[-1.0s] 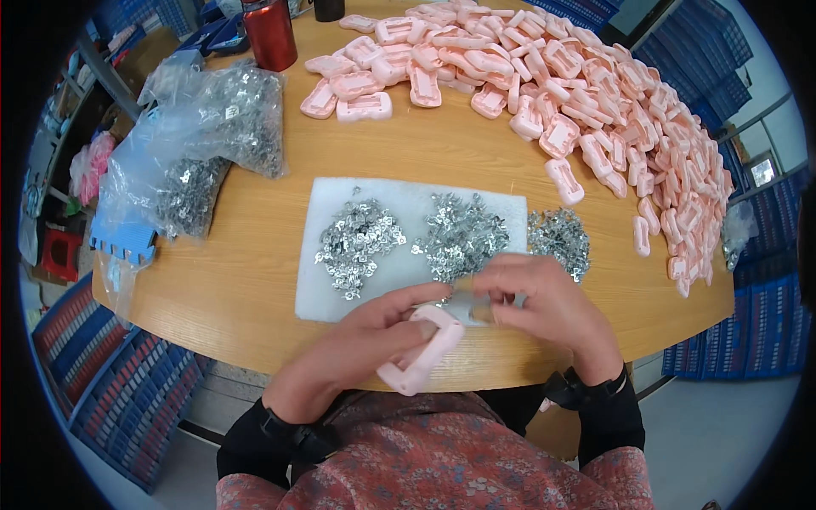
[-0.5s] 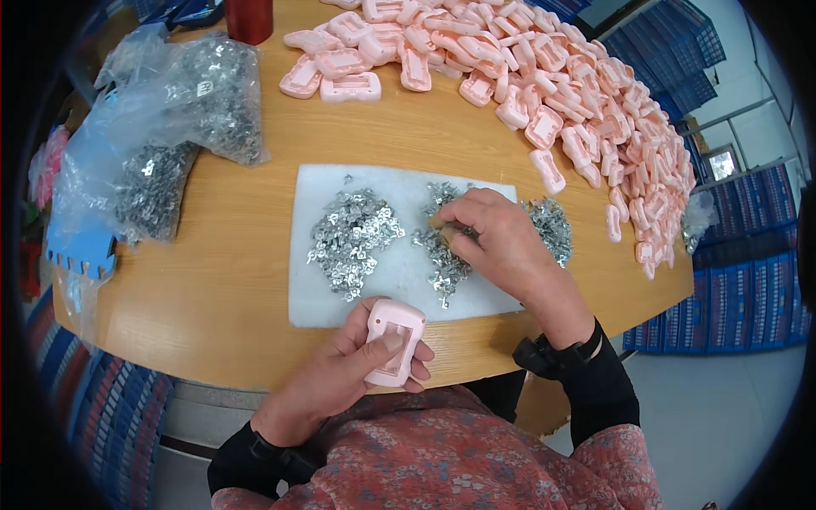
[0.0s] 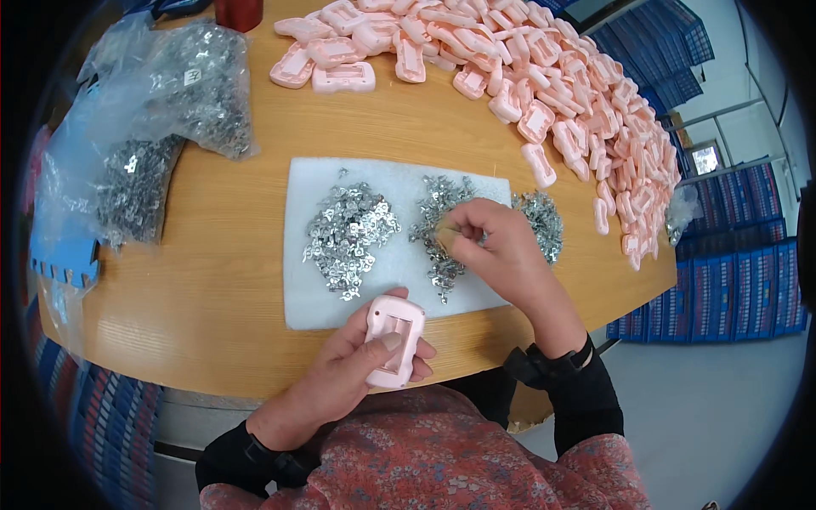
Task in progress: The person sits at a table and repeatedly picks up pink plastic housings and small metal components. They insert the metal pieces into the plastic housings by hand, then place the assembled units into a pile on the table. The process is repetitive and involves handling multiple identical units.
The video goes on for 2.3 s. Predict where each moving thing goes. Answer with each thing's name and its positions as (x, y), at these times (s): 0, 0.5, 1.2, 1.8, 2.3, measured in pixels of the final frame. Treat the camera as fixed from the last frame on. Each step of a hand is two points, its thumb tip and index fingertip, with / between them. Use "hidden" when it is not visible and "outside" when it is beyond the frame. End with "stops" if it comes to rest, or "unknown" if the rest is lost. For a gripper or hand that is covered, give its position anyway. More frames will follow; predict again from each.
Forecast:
pink plastic housing: (393, 340) (413, 327) (423, 301) (433, 329) (434, 332)
small metal contact piece: hidden (446, 311) (463, 313) (455, 306) hidden
left hand: (393, 332)/(406, 297) (437, 319)/(425, 272) (458, 322)/(437, 256) (419, 271)/(455, 272) (428, 276)/(454, 279)
right hand: (447, 244)/(450, 235) (459, 315)/(458, 302) (478, 313)/(470, 304) (471, 318)/(475, 300) (469, 324)/(469, 312)

